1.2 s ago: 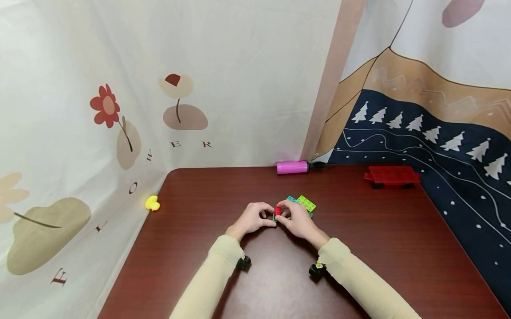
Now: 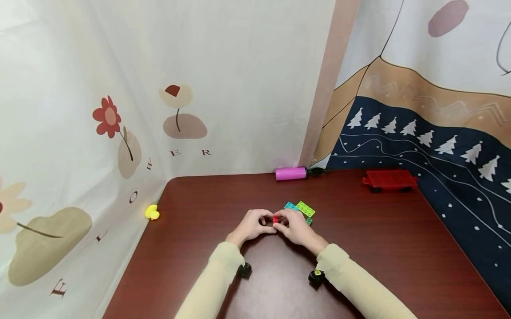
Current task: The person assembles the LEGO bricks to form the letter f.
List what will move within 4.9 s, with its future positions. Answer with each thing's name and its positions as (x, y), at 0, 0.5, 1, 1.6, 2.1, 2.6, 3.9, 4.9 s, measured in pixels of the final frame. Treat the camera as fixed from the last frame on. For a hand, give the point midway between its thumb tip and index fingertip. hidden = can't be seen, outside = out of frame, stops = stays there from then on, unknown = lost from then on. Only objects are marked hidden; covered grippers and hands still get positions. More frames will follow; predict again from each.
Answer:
lime green LEGO plate: (306, 209) (306, 209) (306, 209) (306, 209) (306, 209) (304, 209) (307, 204) (296, 198)
right hand: (266, 221) (266, 221) (266, 223) (268, 222) (291, 206) (298, 205) (297, 204) (286, 198)

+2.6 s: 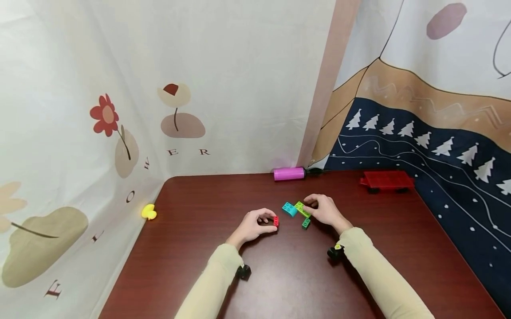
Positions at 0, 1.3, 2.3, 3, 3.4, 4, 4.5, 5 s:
lime green LEGO plate: (303, 209) (305, 205) (295, 199) (280, 216) stops
right hand: (296, 205) (295, 205) (284, 198) (269, 217) (269, 218) stops

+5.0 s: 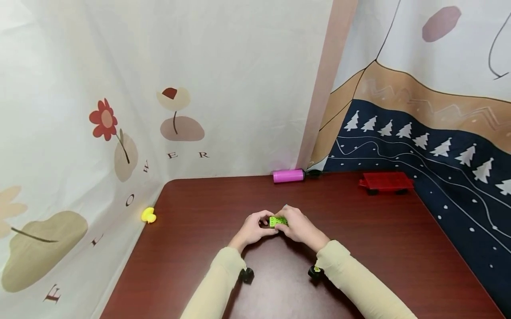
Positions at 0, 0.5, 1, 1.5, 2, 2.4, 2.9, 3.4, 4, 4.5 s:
right hand: (267, 223) (267, 223) (267, 223) (268, 223) (267, 222) (270, 216) (291, 203) (293, 221) (294, 230) (296, 223)

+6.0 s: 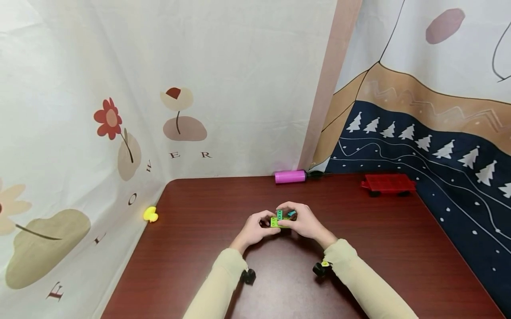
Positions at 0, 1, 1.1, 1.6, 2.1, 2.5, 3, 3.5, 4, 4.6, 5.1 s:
right hand: (271, 217) (268, 221) (268, 221) (266, 220) (266, 220) (265, 220) (265, 220) (271, 211) (285, 207) (280, 210) (280, 211)

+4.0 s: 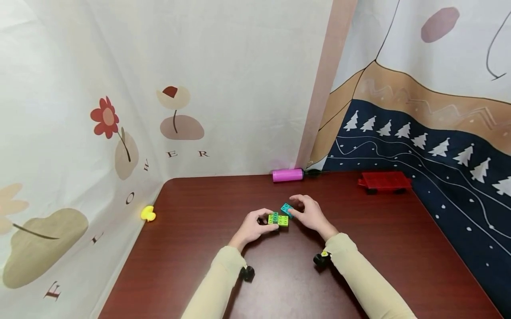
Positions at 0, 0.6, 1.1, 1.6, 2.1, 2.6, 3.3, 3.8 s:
turquoise LEGO brick: (287, 210) (288, 209) (288, 210) (290, 208) (294, 202) (289, 200) (282, 210) (279, 212)
right hand: (282, 205) (278, 208) (277, 209) (278, 208) (281, 200) (275, 199) (267, 210) (266, 212)

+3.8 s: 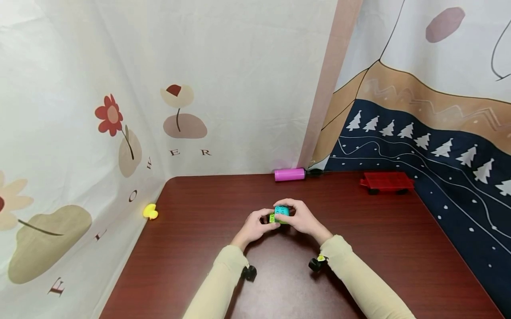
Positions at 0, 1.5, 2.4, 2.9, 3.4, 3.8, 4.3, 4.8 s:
small red LEGO brick: hidden hidden (277, 222) (282, 212) stops
lime green LEGO plate: (276, 219) (275, 219) (276, 215) (283, 206) stops
turquoise LEGO brick: (282, 211) (281, 213) (283, 206) (285, 196) (282, 198) stops
right hand: (268, 211) (267, 213) (269, 206) (274, 194) (275, 197) stops

